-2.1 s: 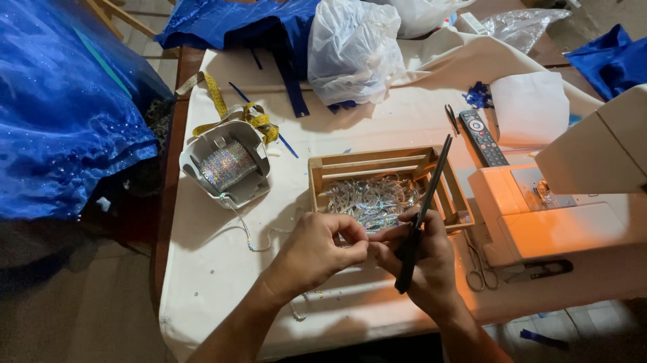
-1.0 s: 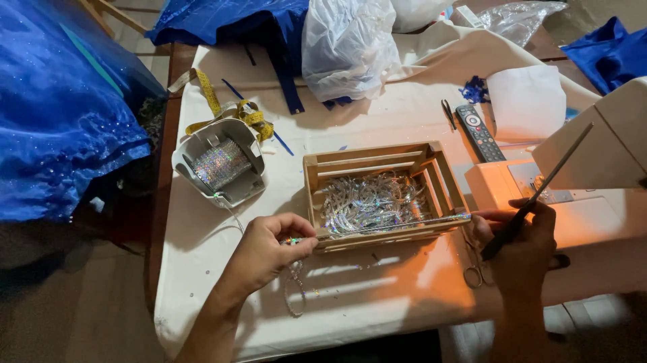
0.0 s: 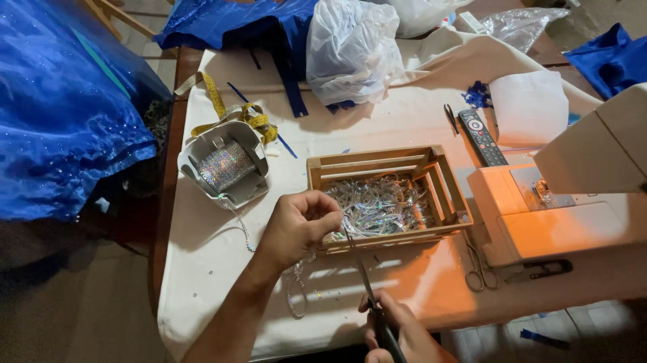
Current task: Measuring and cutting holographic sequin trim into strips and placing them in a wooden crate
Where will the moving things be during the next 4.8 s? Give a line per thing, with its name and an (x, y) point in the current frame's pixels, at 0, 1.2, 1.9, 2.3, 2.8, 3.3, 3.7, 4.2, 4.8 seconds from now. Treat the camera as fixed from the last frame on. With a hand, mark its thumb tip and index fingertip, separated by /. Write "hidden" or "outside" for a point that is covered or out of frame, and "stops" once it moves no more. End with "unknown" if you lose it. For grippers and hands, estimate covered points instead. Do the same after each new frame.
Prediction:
large black-handled scissors: (371, 298) (357, 265) (407, 222) (466, 210) (533, 212) (531, 210) (516, 231) (370, 289) (363, 267)
holographic sequin trim strand: (342, 231) (342, 232) (359, 242) (372, 232) (386, 230) (382, 232) (335, 236) (354, 224) (352, 229)
left hand: (342, 216)/(339, 219) (344, 221)/(341, 223) (354, 244)/(356, 247) (336, 243)/(338, 246) (322, 244)/(322, 245) (319, 244)/(313, 248) (321, 238)/(320, 238) (352, 222)/(349, 224) (351, 227)/(350, 228)
right hand: (362, 355)/(362, 314) (338, 298)/(344, 275) (363, 249)/(391, 223) (419, 232)/(449, 211) (477, 225)/(516, 212) (477, 224)/(514, 211) (455, 249)/(498, 224) (361, 339)/(356, 300) (349, 310)/(351, 278)

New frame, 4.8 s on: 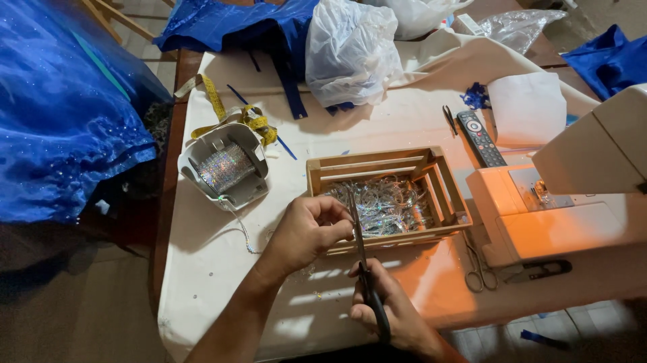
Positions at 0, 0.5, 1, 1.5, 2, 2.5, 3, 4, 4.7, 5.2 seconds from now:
large black-handled scissors: (364, 267) (421, 225) (414, 221) (534, 210) (533, 212) (531, 213) (528, 232) (375, 280) (370, 265) (396, 210)
holographic sequin trim strand: (353, 230) (360, 238) (364, 243) (386, 230) (381, 234) (380, 233) (333, 238) (346, 225) (351, 229) (354, 230)
left hand: (351, 228)/(350, 228) (358, 242)/(355, 244) (359, 248)/(359, 248) (325, 243)/(323, 242) (319, 245)/(317, 241) (314, 249)/(315, 245) (326, 238)/(323, 238) (346, 222)/(348, 222) (350, 225)/(352, 227) (348, 226)/(348, 230)
right hand: (350, 311)/(351, 279) (376, 260)/(400, 232) (370, 247)/(397, 222) (477, 227)/(513, 212) (477, 227)/(516, 212) (476, 226)/(515, 212) (523, 230)/(515, 228) (350, 320)/(366, 277) (346, 300)/(364, 270) (428, 236)/(364, 225)

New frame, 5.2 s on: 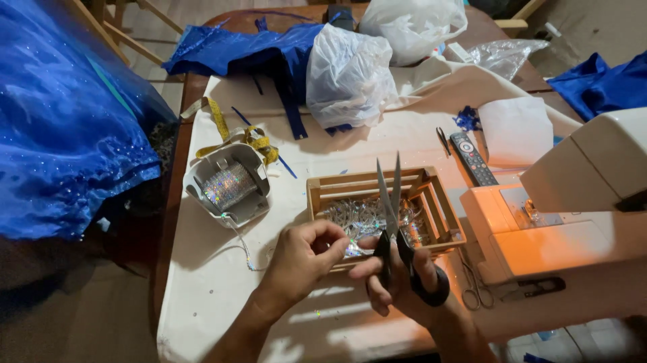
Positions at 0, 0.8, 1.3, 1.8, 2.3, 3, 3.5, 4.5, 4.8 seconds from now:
large black-handled scissors: (392, 228) (411, 235) (390, 235) (427, 229) (514, 226) (518, 225) (518, 223) (360, 314) (356, 293)
holographic sequin trim strand: (352, 247) (354, 248) (353, 249) (365, 253) (383, 247) (382, 248) (380, 248) (341, 240) (343, 244)
left hand: (346, 243)/(347, 247) (347, 250)/(350, 249) (347, 253)/(353, 252) (344, 256)/(345, 259) (325, 258)/(329, 258) (315, 260)/(319, 259) (315, 260)/(316, 262) (340, 234)/(339, 236) (342, 237)/(342, 238)
right hand: (423, 252)/(362, 242) (369, 270)/(389, 235) (359, 256)/(380, 227) (389, 253)/(411, 228) (462, 241)/(493, 224) (469, 242)/(498, 224) (470, 241)/(499, 223) (366, 305)/(346, 320) (339, 335)/(342, 306)

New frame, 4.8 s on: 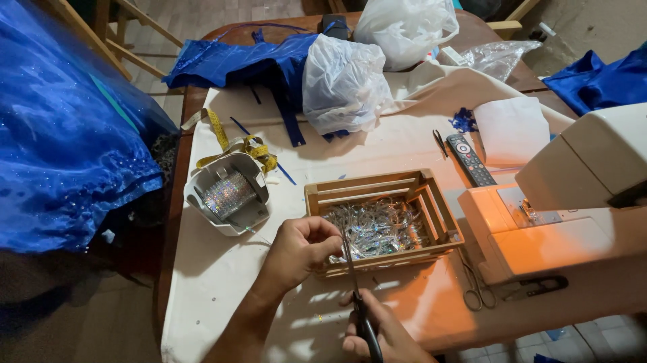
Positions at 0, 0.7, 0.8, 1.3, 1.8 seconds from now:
large black-handled scissors: (357, 296) (356, 283) (357, 283) (358, 284) (377, 272)
holographic sequin trim strand: (342, 248) (342, 249) (342, 248) (340, 251) (339, 298)
left hand: (340, 241)/(340, 242) (340, 244)/(340, 246) (340, 243)/(341, 245) (341, 245)/(341, 245) (333, 296)/(334, 299)
right hand: (341, 340)/(343, 310) (336, 324)/(343, 293) (335, 324)/(343, 294) (336, 323)/(345, 293) (338, 305)/(357, 273)

